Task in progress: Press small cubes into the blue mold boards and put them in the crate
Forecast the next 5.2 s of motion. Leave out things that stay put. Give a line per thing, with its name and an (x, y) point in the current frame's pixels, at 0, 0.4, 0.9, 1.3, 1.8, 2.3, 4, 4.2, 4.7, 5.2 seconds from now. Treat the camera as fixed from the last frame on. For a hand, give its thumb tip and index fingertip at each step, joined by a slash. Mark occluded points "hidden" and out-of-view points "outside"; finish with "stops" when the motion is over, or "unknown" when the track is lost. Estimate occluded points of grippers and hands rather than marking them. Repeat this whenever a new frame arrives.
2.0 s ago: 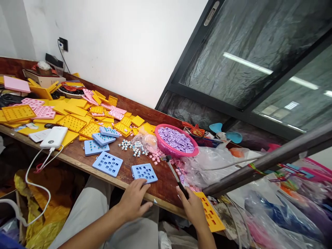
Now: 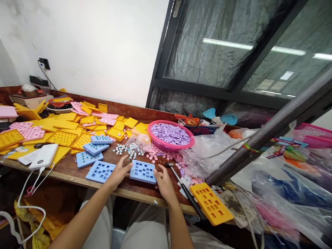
left hand: (133, 162)/(131, 156) (118, 173)/(120, 165) (118, 152)/(119, 150) (123, 155)/(125, 153) (126, 152)/(128, 153) (138, 160)/(139, 160) (136, 164)/(137, 164) (137, 169)/(135, 169) (138, 174)/(133, 172) (136, 167)/(135, 163)
right hand: (156, 169)/(157, 165) (141, 171)/(142, 163) (137, 156)/(135, 153) (139, 157)/(137, 156) (146, 156)/(145, 155) (140, 165)/(140, 163) (139, 164)/(139, 166) (138, 170)/(137, 167) (146, 153)/(145, 155) (144, 157)/(143, 156)

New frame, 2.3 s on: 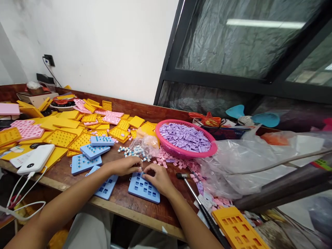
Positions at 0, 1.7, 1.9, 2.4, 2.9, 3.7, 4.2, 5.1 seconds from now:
left hand: (140, 170)/(141, 170) (138, 174)/(140, 175) (139, 181)/(137, 181) (139, 189)/(135, 185) (138, 178)/(138, 173) (142, 164)/(142, 161) (135, 166)/(141, 169) (136, 178)/(138, 180)
right hand: (143, 176)/(143, 174) (142, 175)/(141, 176) (140, 182)/(139, 178) (151, 161)/(149, 163) (148, 165)/(147, 163) (148, 179)/(148, 178) (148, 183)/(148, 177) (147, 157)/(148, 157)

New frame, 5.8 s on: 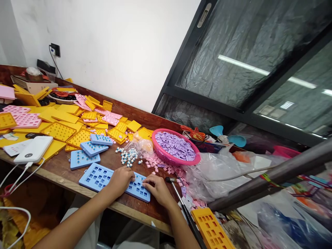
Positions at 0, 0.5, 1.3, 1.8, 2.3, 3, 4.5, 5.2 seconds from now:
left hand: (133, 177)/(134, 180) (134, 177)/(133, 179) (133, 178)/(132, 179) (137, 185)/(134, 183) unknown
right hand: (144, 183)/(142, 184) (143, 186)/(141, 185) (142, 163)/(139, 163) (150, 167)/(150, 166) (151, 181)/(150, 180) (148, 183)/(146, 184) (149, 170)/(148, 168) (139, 182)/(137, 180)

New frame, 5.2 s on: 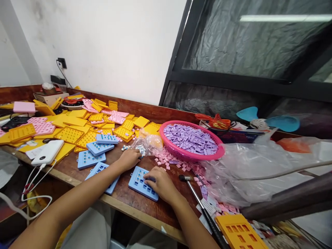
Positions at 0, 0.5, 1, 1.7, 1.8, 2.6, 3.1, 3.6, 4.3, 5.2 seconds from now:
left hand: (139, 160)/(141, 159) (137, 173)/(138, 172) (136, 185)/(136, 189) (141, 186)/(141, 190) (138, 188)/(138, 190) (137, 186)/(136, 188) (140, 195)/(137, 191) (131, 180)/(132, 181) (125, 163)/(125, 161) (124, 154)/(123, 153)
right hand: (145, 182)/(143, 179) (145, 184)/(146, 183) (144, 183)/(146, 184) (143, 184)/(143, 175) (144, 184)/(144, 173) (131, 161)/(131, 159) (142, 187)/(139, 184) (139, 186)/(137, 187) (139, 184)/(136, 183) (133, 165)/(131, 161)

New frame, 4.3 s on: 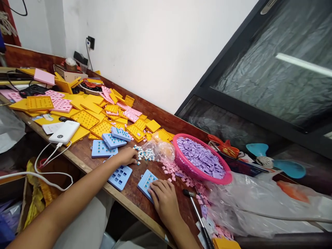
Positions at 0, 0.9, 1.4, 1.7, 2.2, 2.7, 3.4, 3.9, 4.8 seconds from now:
left hand: (136, 162)/(136, 161) (139, 154)/(137, 152) (154, 197)/(153, 193) (154, 193)/(155, 195) (156, 193)/(155, 195) (154, 204)/(154, 200) (138, 154)/(140, 156) (135, 156)/(138, 160) (159, 200)/(158, 201)
right hand: (151, 189)/(147, 187) (148, 168)/(145, 164) (162, 195)/(159, 193) (160, 194)/(157, 192) (161, 193)/(157, 193) (162, 195)/(157, 194) (149, 161)/(148, 160) (170, 198)/(166, 194) (163, 203)/(159, 203)

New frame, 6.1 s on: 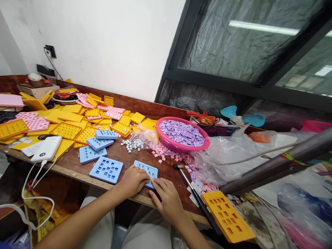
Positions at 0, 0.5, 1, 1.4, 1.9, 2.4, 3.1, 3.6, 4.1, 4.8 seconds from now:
blue mold board: (145, 174) (145, 174) (144, 175) (132, 154) (105, 132) (114, 129) stops
blue mold board: (106, 170) (106, 170) (106, 170) (106, 170) (106, 170) (115, 172) (137, 164) stops
left hand: (149, 181)/(149, 183) (150, 196)/(150, 191) (141, 188)/(147, 163) (132, 166)/(131, 143) (106, 137)/(103, 128) (122, 187)/(126, 162) (123, 146)/(124, 146) (128, 161)/(131, 160) (134, 160)/(136, 160) (135, 161)/(133, 161)
right hand: (152, 192)/(149, 182) (152, 193)/(149, 182) (152, 193)/(150, 181) (153, 189)/(157, 173) (152, 188)/(154, 176) (148, 170)/(147, 163) (142, 152)/(137, 147) (136, 158)/(133, 157) (142, 158)/(140, 156) (137, 159)/(136, 160)

